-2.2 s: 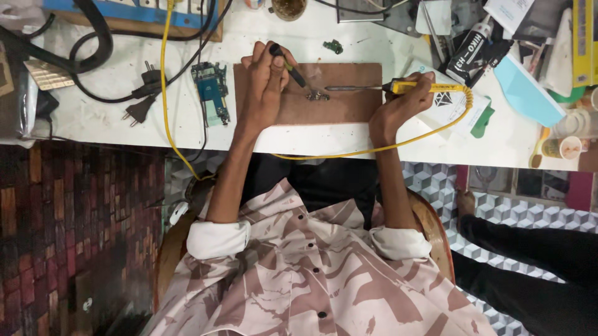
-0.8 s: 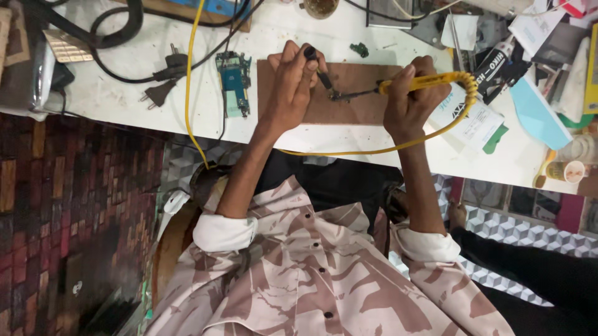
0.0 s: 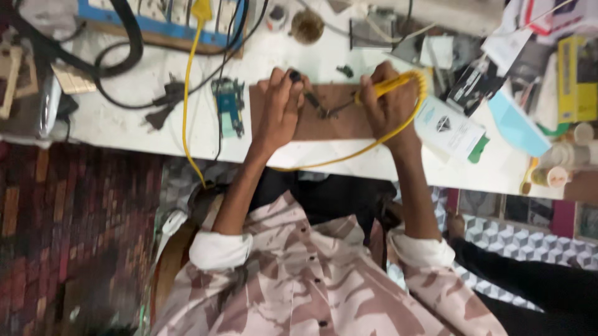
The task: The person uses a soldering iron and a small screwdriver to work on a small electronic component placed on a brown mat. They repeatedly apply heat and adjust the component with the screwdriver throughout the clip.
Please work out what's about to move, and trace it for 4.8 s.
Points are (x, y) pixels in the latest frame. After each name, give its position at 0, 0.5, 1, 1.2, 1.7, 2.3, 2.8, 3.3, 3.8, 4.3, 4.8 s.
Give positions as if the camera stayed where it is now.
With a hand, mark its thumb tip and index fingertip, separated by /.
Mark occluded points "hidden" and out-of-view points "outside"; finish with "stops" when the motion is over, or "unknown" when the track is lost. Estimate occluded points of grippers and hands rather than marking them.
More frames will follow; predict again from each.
yellow soldering iron: (374, 91) (368, 93) (367, 100) (366, 101) (363, 101) (361, 91) (388, 94) (361, 54) (349, 62) (359, 63) (367, 68)
small black and green screwdriver: (309, 95) (304, 99) (304, 97) (304, 94) (301, 97) (301, 96) (301, 93) (305, 98) (296, 92) (291, 91) (294, 87)
left hand: (299, 84)/(306, 87) (295, 86)/(301, 95) (295, 85)/(303, 93) (295, 82)/(303, 89) (296, 85)/(295, 93) (293, 83)/(301, 86) (293, 84)/(301, 89) (296, 87)/(305, 91) (279, 80)/(295, 86) (280, 78)/(294, 85) (278, 79)/(290, 84)
right hand: (360, 79)/(371, 92) (354, 93)/(363, 96) (362, 101)/(363, 107) (361, 102)/(363, 102) (355, 106)/(357, 92) (349, 96)/(349, 84) (382, 86)/(384, 89) (360, 62)/(364, 54) (345, 70)/(346, 58) (359, 66)/(362, 52) (365, 78)/(366, 65)

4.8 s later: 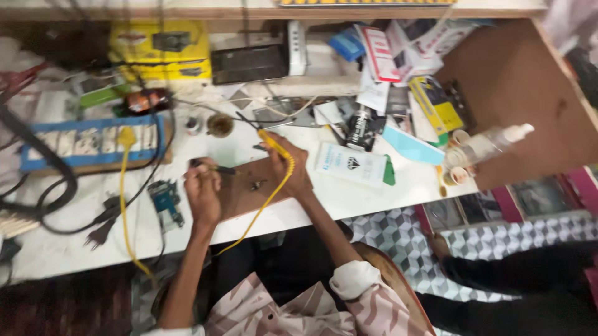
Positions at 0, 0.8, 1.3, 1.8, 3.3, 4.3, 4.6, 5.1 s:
yellow soldering iron: (267, 139) (247, 137) (261, 142) (250, 155) (287, 151) (273, 155) (262, 159) (258, 156)
small black and green screwdriver: (217, 168) (412, 213) (401, 205) (363, 227) (330, 301) (340, 270) (377, 325) (367, 330)
left hand: (201, 165)/(213, 167) (415, 238)/(415, 241) (399, 219)/(404, 229) (380, 255)/(376, 253) (216, 267)/(211, 261) (231, 221)/(231, 212) (282, 259)/(278, 245) (284, 277)/(281, 260)
right hand: (268, 146)/(265, 137) (456, 80)/(433, 80) (397, 96)/(383, 86) (256, 160)/(254, 143) (287, 161)/(289, 152) (279, 168)/(273, 152) (267, 169)/(263, 159) (264, 173)/(260, 154)

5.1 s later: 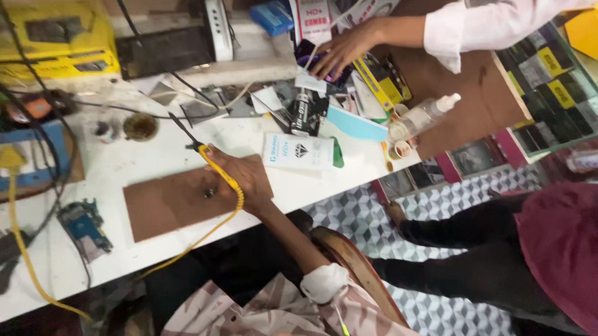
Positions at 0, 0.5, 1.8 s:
yellow soldering iron: (207, 157) (217, 153) (219, 157)
small black and green screwdriver: (345, 329) (339, 319) (355, 259)
left hand: (251, 288)/(246, 270) (253, 302)/(246, 284) (344, 275)/(357, 274)
right hand: (217, 174)/(209, 154) (230, 170)/(222, 151) (225, 166)/(221, 154)

